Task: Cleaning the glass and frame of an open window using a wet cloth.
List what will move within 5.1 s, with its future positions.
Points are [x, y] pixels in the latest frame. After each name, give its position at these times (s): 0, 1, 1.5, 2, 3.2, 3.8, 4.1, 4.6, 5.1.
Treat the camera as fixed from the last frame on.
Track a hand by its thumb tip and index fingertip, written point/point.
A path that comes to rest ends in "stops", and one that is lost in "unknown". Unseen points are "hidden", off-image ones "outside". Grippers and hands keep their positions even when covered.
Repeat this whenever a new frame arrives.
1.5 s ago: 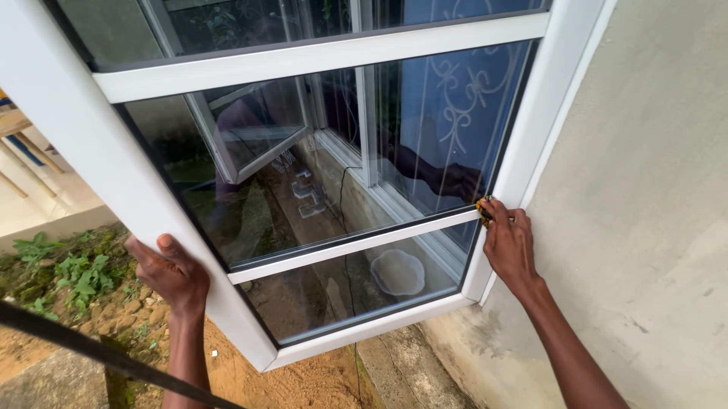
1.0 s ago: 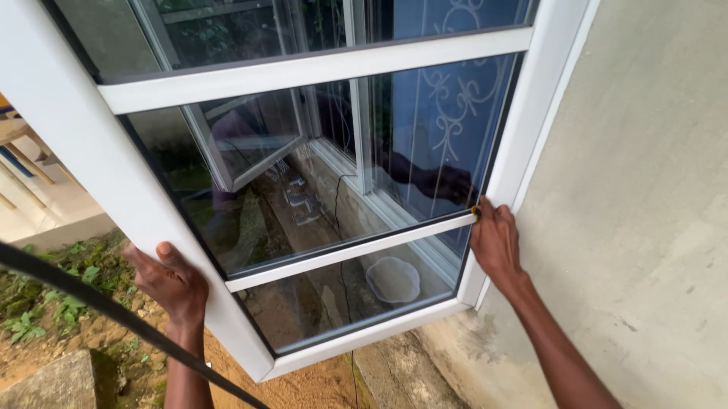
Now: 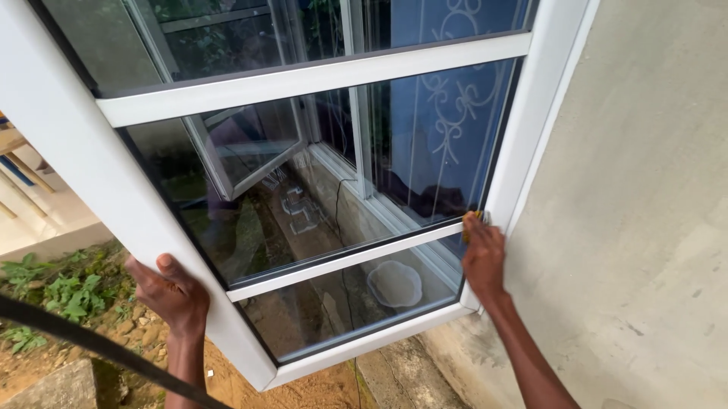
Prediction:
yellow and black patterned cloth: [472, 223] [478, 208] [491, 155] [510, 81] [366, 111] [210, 143] [135, 157] [129, 113] [132, 110]
left hand: [162, 259]/[161, 255] [163, 259]/[161, 261] [164, 258]/[159, 258] [165, 258]/[167, 260] [169, 256]/[166, 258] [180, 252]/[168, 240] stops
right hand: [476, 239]/[465, 215] [479, 214]/[481, 199] [496, 156]/[494, 144] [520, 68]/[516, 57] [364, 97]/[370, 88] [197, 127]/[200, 117] [126, 146]/[123, 136] [131, 119]/[102, 105] [129, 117]/[115, 94]

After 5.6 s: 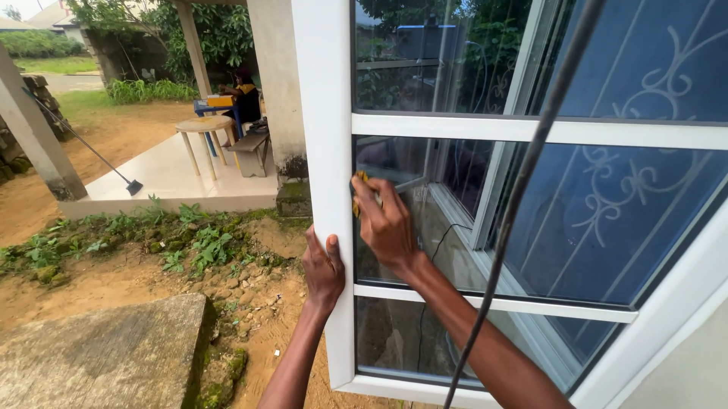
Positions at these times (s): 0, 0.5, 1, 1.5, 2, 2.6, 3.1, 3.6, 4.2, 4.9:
yellow and black patterned cloth: [358, 191] [359, 228] [363, 281] [362, 282] [412, 288] [407, 289] [496, 299] [639, 318] [614, 325] [657, 324]
right hand: [359, 195]/[354, 174] [355, 233]/[355, 215] [365, 284]/[359, 274] [371, 291]/[352, 284] [416, 300]/[411, 287] [408, 296]/[400, 280] [508, 313]/[486, 292] [630, 329]/[627, 307] [593, 330]/[619, 326] [648, 336]/[662, 304]

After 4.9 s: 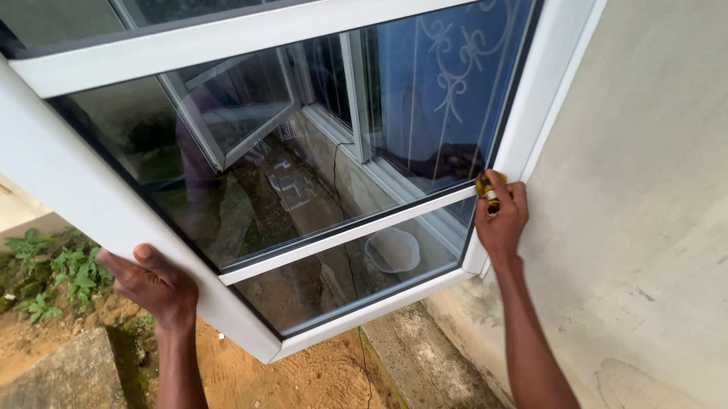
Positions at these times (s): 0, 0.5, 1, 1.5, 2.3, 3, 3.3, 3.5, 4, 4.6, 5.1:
yellow and black patterned cloth: [489, 190] [483, 190] [490, 192] [485, 206] [479, 207] [481, 203] [468, 229] [457, 267] [453, 272] [436, 280] [444, 279]
right hand: [485, 202]/[488, 171] [486, 198]/[484, 188] [496, 201]/[487, 179] [484, 212]/[482, 191] [474, 203]/[486, 196] [476, 196]/[486, 194] [467, 236]/[473, 216] [454, 272]/[462, 256] [449, 279]/[456, 263] [432, 292]/[429, 277] [439, 292]/[438, 274]

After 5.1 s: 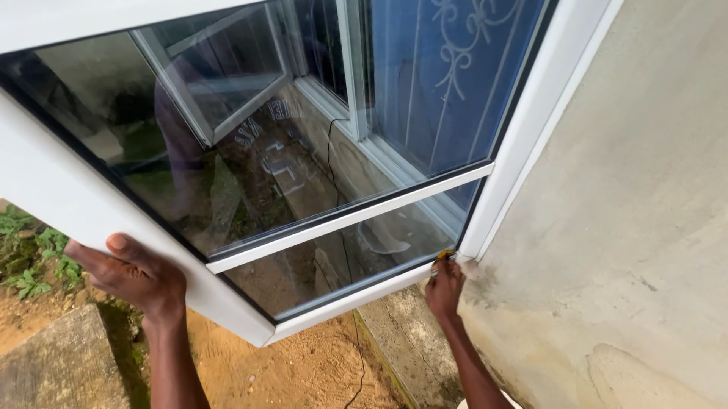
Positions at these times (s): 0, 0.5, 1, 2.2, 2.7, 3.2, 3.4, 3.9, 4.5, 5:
yellow and black patterned cloth: [442, 262] [457, 261] [443, 264] [400, 280] [429, 268] [437, 264] [390, 281] [327, 302] [412, 270] [442, 266]
left hand: [110, 238]/[105, 224] [115, 236]/[107, 226] [126, 234]/[124, 228] [107, 240]/[106, 234] [107, 243]/[105, 238] [114, 239]/[112, 236] [110, 242]/[109, 235] [117, 234]/[109, 222] [154, 247]/[132, 238] [183, 272]/[192, 273]
right hand: [437, 275]/[436, 257] [454, 276]/[454, 267] [431, 278]/[439, 262] [406, 303]/[400, 293] [434, 285]/[426, 266] [434, 278]/[431, 265] [389, 286]/[381, 278] [331, 317]/[322, 309] [419, 296]/[406, 274] [443, 260]/[448, 254]

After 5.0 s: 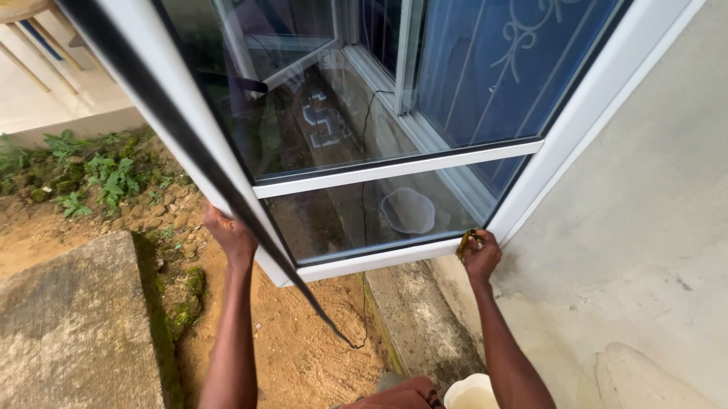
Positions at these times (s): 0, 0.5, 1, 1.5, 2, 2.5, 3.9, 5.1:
yellow and black patterned cloth: [468, 242] [390, 252] [322, 263] [304, 264] [358, 265] [427, 249] [373, 259] [325, 262]
left hand: [237, 188]/[243, 193] [239, 186]/[238, 192] [236, 190]/[235, 191] [233, 193]/[231, 187] [240, 189]/[239, 191] [246, 195]/[238, 190] [232, 201]/[198, 180] [224, 188]/[250, 202]
right hand: [469, 237]/[475, 232] [384, 249]/[388, 245] [316, 267]/[317, 262] [298, 270]/[299, 268] [357, 267]/[359, 258] [431, 242]/[434, 235] [370, 254]/[372, 248] [328, 267]/[320, 257]

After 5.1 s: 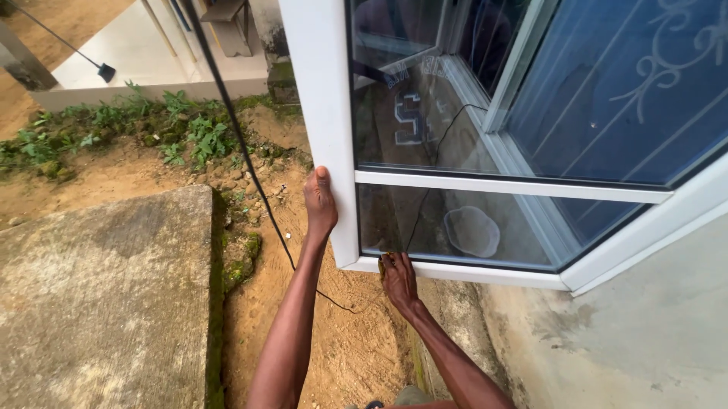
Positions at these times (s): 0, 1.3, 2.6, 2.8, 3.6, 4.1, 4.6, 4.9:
yellow and black patterned cloth: [384, 264] [523, 276] [551, 269] [579, 256] [644, 213] [687, 197] [575, 189] [477, 184]
left hand: [322, 170]/[338, 189] [315, 171]/[334, 192] [318, 177]/[316, 197] [320, 179]/[318, 198] [325, 179]/[326, 203] [324, 177]/[323, 203] [323, 183]/[327, 206] [320, 177]/[332, 201]
right hand: [386, 269]/[381, 258] [521, 279]/[520, 264] [574, 264]/[577, 267] [600, 249]/[605, 251] [661, 205]/[681, 203] [709, 189]/[715, 175] [587, 177]/[588, 166] [478, 175]/[475, 162]

